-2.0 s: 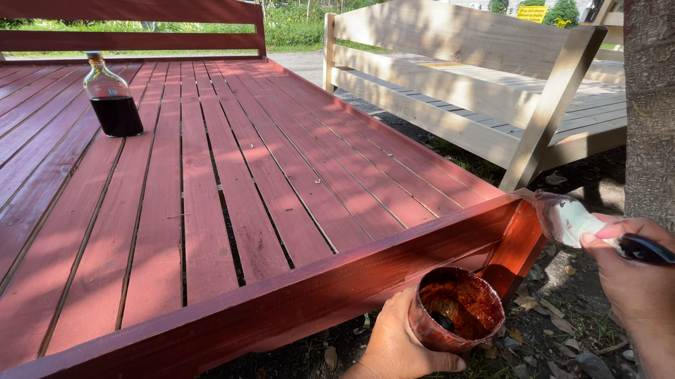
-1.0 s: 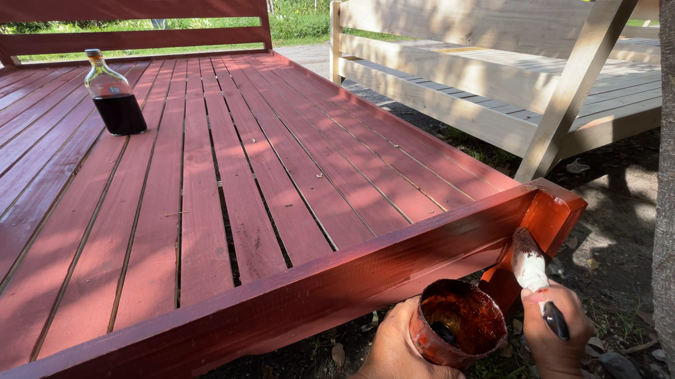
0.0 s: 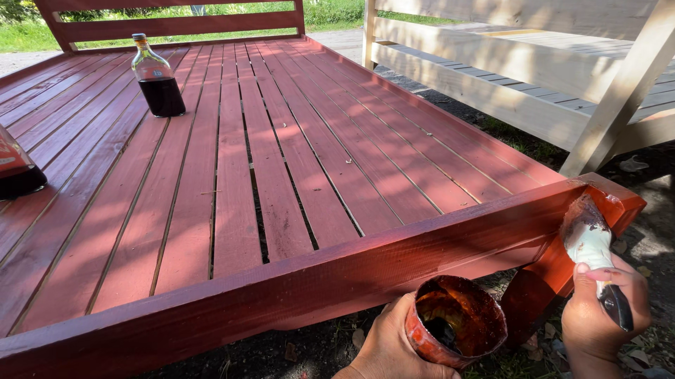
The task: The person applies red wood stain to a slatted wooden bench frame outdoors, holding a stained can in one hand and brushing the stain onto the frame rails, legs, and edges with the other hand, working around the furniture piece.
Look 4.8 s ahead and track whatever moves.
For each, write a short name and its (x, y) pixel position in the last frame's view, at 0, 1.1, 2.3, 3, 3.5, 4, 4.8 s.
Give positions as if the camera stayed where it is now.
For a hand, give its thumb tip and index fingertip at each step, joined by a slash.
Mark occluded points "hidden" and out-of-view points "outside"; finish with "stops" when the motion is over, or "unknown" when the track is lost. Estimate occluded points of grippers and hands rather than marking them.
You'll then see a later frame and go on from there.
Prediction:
stained round can: (456, 321) outside (345, 367) (368, 346) (373, 351) (336, 366) (319, 366)
paintbrush with white and black handle: (594, 256) (390, 317) (496, 298) (494, 303) (573, 283) (504, 301) (514, 295)
left hand: (459, 373)/(435, 295) outside/(245, 363) outside/(315, 324) outside/(338, 301) outside/(343, 307) outside/(333, 329) outside/(314, 321)
right hand: (581, 266)/(593, 279) (379, 331)/(387, 341) (509, 304)/(518, 306) (485, 318)/(498, 324) (569, 287)/(585, 290) (499, 305)/(512, 314) (521, 302)/(535, 307)

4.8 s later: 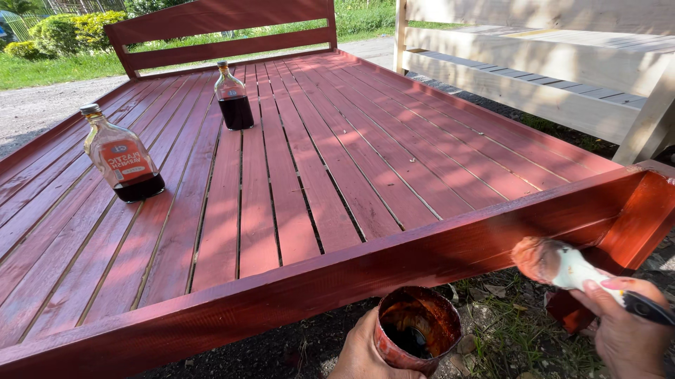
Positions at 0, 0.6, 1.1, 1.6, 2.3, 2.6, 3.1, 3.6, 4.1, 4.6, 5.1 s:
stained round can: (417, 331) (434, 331) (412, 324) (390, 348) (456, 319) (471, 319) (460, 326) (421, 332) (366, 338) (323, 341) (311, 344)
paintbrush with white and black handle: (582, 276) (639, 220) (599, 243) (512, 293) (653, 245) (628, 262) (631, 269) (558, 287) (461, 311) (441, 320) (467, 301)
left hand: (424, 368)/(403, 298) (438, 369)/(413, 299) outside/(399, 296) outside/(380, 314) (452, 351)/(429, 285) (462, 349)/(438, 289) (465, 359)/(442, 296) outside/(410, 301) outside/(355, 311) outside/(310, 315) outside/(292, 321)
right hand: (590, 282)/(605, 286) outside/(657, 194) (611, 233)/(632, 233) (518, 281)/(544, 284) (666, 249)/(671, 244) (657, 263)/(642, 257) (620, 267)/(641, 269) (550, 286)/(568, 291) (451, 322)/(461, 324) (450, 337)/(458, 340) (465, 310)/(475, 315)

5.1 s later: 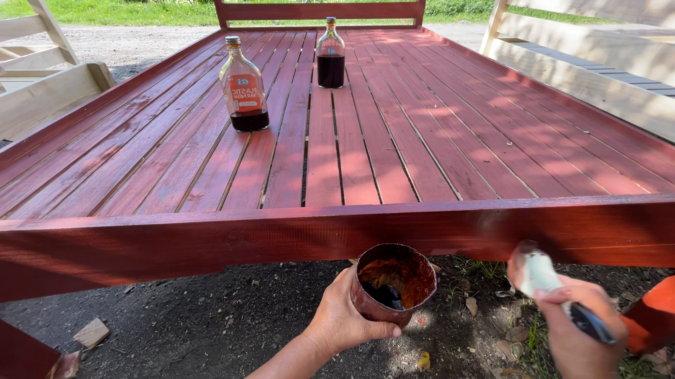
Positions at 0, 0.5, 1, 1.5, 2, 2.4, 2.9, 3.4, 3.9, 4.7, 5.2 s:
stained round can: (392, 285) (363, 292) (331, 292) (294, 286) (303, 287) (262, 290) (317, 282) (441, 290) (482, 304) (447, 297) (477, 298)
paintbrush with white and black handle: (548, 286) (497, 280) (463, 283) (432, 272) (513, 273) (339, 283) (492, 265) outside outside (516, 297) outside
left hand: (398, 336)/(375, 263) (369, 338)/(351, 269) (335, 343)/(320, 272) (301, 339)/(286, 269) (308, 342)/(293, 269) (268, 340)/(256, 272) (320, 331)/(315, 256) (435, 316)/(418, 257) (470, 328)/(457, 275) (454, 337)/(432, 271) (480, 330)/(456, 264)
right hand: (544, 294)/(554, 301) (501, 301)/(509, 307) (462, 303)/(472, 300) (435, 290)/(443, 285) (505, 282)/(518, 281) (337, 300)/(345, 294) (490, 280)/(489, 269) outside outside (525, 311)/(540, 315) outside

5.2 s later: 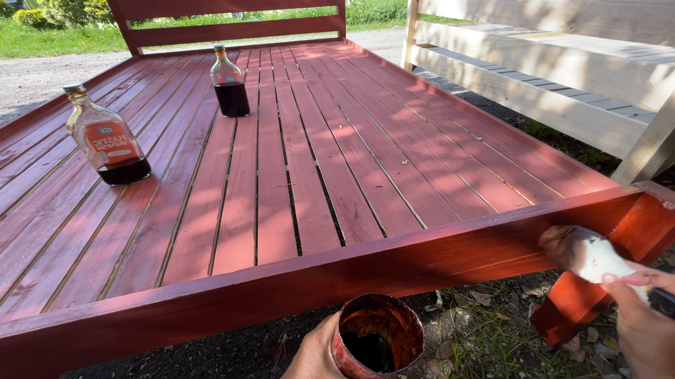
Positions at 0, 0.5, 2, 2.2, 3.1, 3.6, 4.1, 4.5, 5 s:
stained round can: (378, 338) (400, 345) (384, 345) (382, 342) (421, 321) (446, 342) (296, 271) (259, 231) (203, 205)
paintbrush with white and black handle: (603, 263) (646, 247) (567, 300) (583, 309) (654, 175) (602, 219) (411, 281) (343, 172) (250, 241)
left hand: (377, 378)/(359, 300) outside/(379, 309) outside/(370, 309) outside/(370, 308) (406, 354)/(395, 284) (432, 333)/(431, 319) (306, 321)/(271, 246) (264, 283)/(224, 211) (194, 235)/(183, 185)
right hand: (612, 281)/(624, 288) (636, 273)/(637, 276) (559, 301)/(574, 312) (587, 310)/(600, 318) (644, 177)/(640, 174) (591, 230)/(593, 223) (407, 287)/(415, 277) (407, 167)/(375, 144) (262, 242)/(257, 236)

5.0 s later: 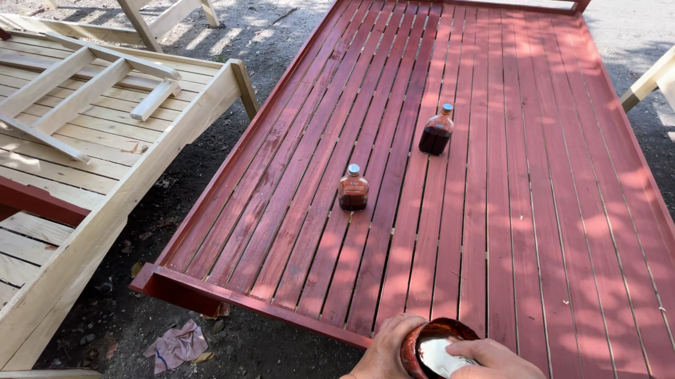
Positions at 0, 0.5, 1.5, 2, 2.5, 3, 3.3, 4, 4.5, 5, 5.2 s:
stained round can: (438, 350) (380, 283) (244, 224) (186, 206) (175, 208) (198, 214) (229, 222) (299, 237) (328, 239) (297, 233) (258, 226)
paintbrush with white and black handle: (445, 357) (445, 291) (343, 254) (216, 268) (188, 272) (222, 280) (258, 292) (351, 324) (447, 364) (380, 353) (326, 329)
left hand: (433, 373)/(424, 317) (375, 321)/(380, 270) (250, 248)/(233, 218) (192, 230)/(179, 201) (182, 230)/(174, 208) (207, 237)/(198, 214) (237, 245)/(230, 224) (307, 263)/(296, 237) (337, 267)/(324, 237) (303, 257)/(292, 230) (261, 249)/(254, 224)
right hand: (455, 369)/(448, 351) (459, 299)/(452, 283) (343, 252)/(348, 245) (212, 270)/(218, 260) (183, 273)/(190, 265) (216, 280)/(223, 275) (254, 291)/(260, 287) (347, 323)/(351, 319) (444, 362)/(448, 358) (369, 343)/(372, 346) (322, 335)/(320, 326)

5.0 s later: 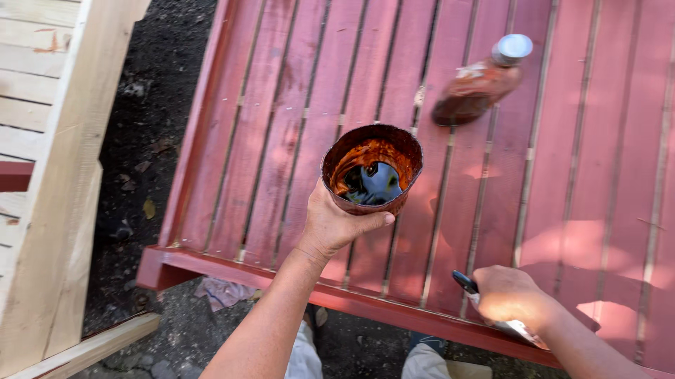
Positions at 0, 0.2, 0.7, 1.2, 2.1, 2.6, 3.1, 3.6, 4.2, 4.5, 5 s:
stained round can: (371, 171) (299, 166) (187, 151) (139, 131) (132, 128) (139, 132) (149, 133) (156, 138) (169, 135) (163, 142) (175, 144)
paintbrush with white and black handle: (496, 314) (418, 290) (279, 256) (227, 225) (194, 230) (201, 235) (212, 227) (219, 241) (251, 250) (259, 216) (254, 225)
left hand: (390, 217)/(358, 163) (317, 210)/(290, 159) (203, 195)/(172, 138) (160, 172)/(136, 130) (156, 165)/(137, 129) (164, 168)/(140, 130) (169, 171)/(148, 132) (177, 175)/(151, 136) (188, 175)/(161, 132) (182, 183)/(155, 137) (195, 188)/(163, 136)
right hand: (479, 301)/(481, 302) (414, 298)/(408, 283) (269, 260)/(268, 244) (216, 228)/(229, 215) (193, 245)/(196, 234) (203, 249)/(204, 238) (209, 242)/(211, 230) (220, 259)/(220, 248) (249, 264)/(250, 253) (246, 216)/(256, 207) (244, 223)/(254, 216)

